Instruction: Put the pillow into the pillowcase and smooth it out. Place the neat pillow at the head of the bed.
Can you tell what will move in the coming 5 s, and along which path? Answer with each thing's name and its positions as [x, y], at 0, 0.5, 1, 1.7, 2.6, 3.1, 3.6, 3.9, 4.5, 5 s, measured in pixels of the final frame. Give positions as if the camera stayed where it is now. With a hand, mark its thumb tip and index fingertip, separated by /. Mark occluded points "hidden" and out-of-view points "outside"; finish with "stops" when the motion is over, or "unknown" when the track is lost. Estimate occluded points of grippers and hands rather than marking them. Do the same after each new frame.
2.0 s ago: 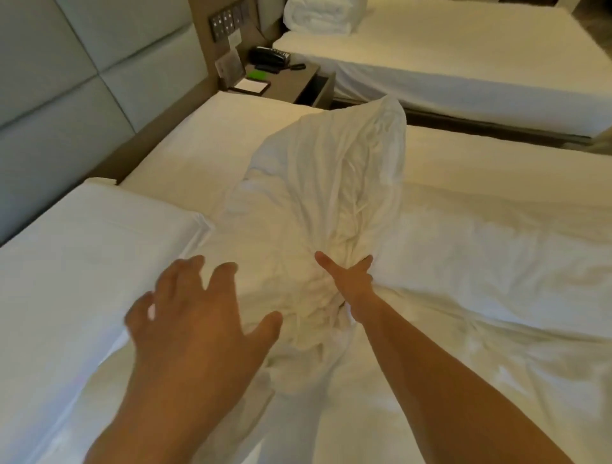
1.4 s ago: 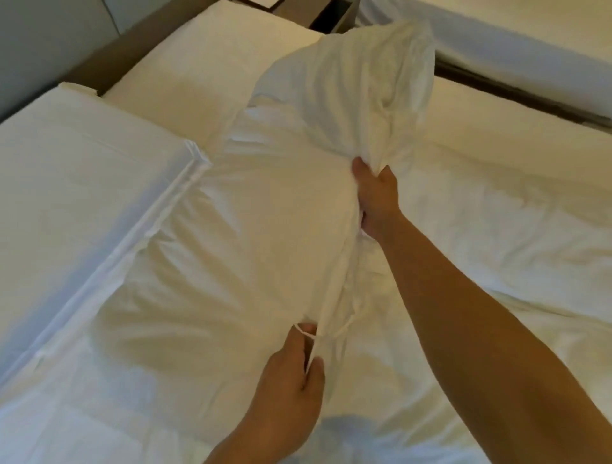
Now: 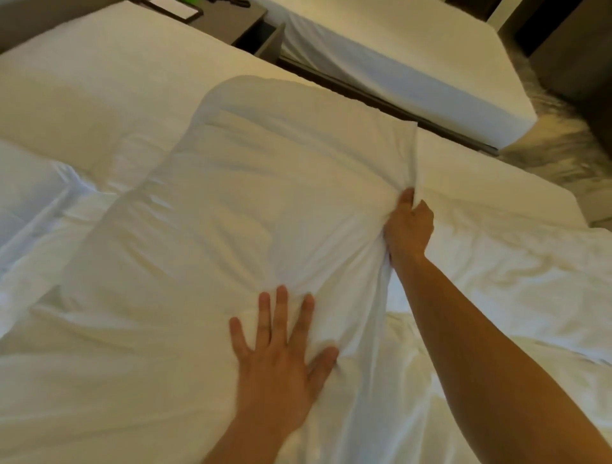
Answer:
white duvet: [354, 287] [365, 324] [348, 343] [379, 351] [334, 275] [334, 275] [539, 343] [559, 349] outside [567, 338]
left hand: [329, 350]/[306, 303] [326, 366]/[302, 321] outside/[277, 385] [339, 462]/[331, 399] [409, 442]/[380, 376] outside/[604, 338] [554, 361]/[533, 331] [511, 351]/[487, 329] [555, 362]/[533, 330] [596, 290]/[582, 304]
right hand: [411, 193]/[406, 202] [358, 263]/[393, 261] [345, 261]/[339, 277] [372, 274]/[404, 254] outside/[585, 452] outside outside outside outside outside

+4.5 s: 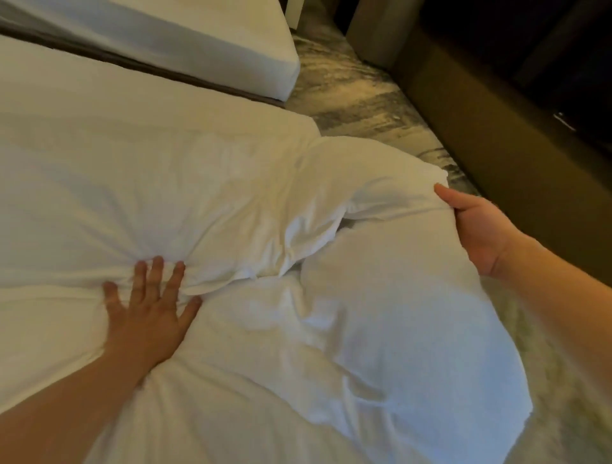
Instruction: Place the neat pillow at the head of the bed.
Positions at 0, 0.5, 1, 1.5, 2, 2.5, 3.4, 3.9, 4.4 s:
white duvet: [210, 277] outside outside outside outside outside outside outside outside
left hand: [193, 300]/[176, 268] outside outside outside outside outside outside outside unknown
right hand: [434, 192]/[404, 203] outside outside outside unknown

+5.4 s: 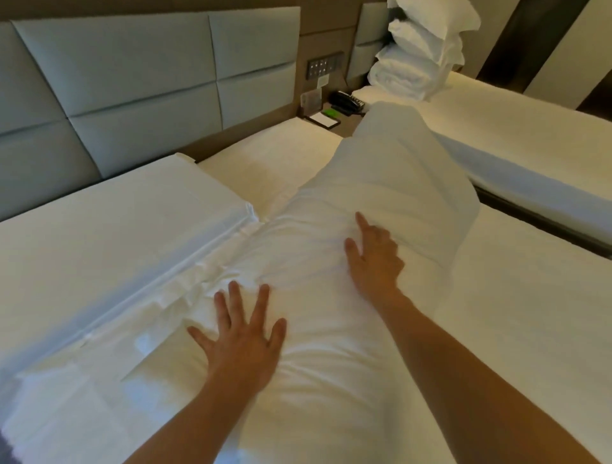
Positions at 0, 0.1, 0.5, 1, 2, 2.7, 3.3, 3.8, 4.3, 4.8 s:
white duvet: [335, 282] [331, 282] [324, 278] [324, 278] [324, 278] [340, 279] [333, 273] [296, 231] [224, 109] [215, 153]
left hand: [283, 318]/[264, 283] [273, 322]/[255, 287] [256, 307]/[247, 277] [254, 298]/[249, 277] [273, 256]/[258, 235] [292, 220]/[263, 227] [286, 217]/[271, 235] [232, 129]/[234, 140] outside/[169, 5] [191, 127]/[192, 117]
right hand: [349, 239]/[361, 216] [370, 232]/[386, 210] [341, 190]/[361, 174] [325, 204]/[342, 194] [298, 196]/[320, 183] [385, 248]/[416, 247] [387, 249]/[393, 259] unknown

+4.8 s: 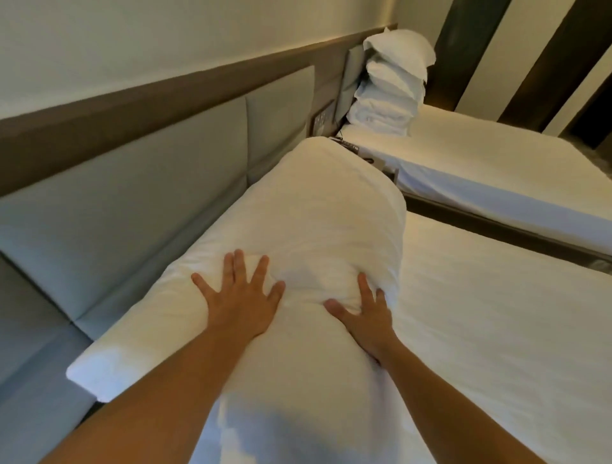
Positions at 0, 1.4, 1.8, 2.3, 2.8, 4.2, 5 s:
white duvet: [292, 287] [308, 289] stops
white pillow: [208, 440] [208, 440] [208, 440] outside hidden hidden [262, 183]
left hand: [282, 279]/[266, 253] outside outside outside unknown
right hand: [329, 299]/[362, 274] [185, 392]/[226, 328] [154, 422]/[201, 346] [160, 421]/[204, 347] [176, 411]/[218, 340] unknown

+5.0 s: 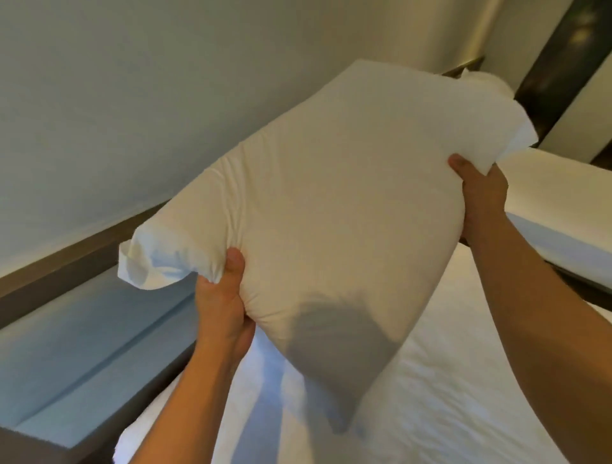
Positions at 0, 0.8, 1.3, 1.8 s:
white pillow: [339, 215] [329, 260] [321, 247] [321, 247]
left hand: [238, 251]/[233, 236] [281, 281]/[245, 296] [335, 259]/[321, 238] [339, 260]/[324, 242]
right hand: [452, 157]/[466, 151] [352, 286]/[372, 272] [352, 221]/[368, 207] [345, 223]/[360, 212]

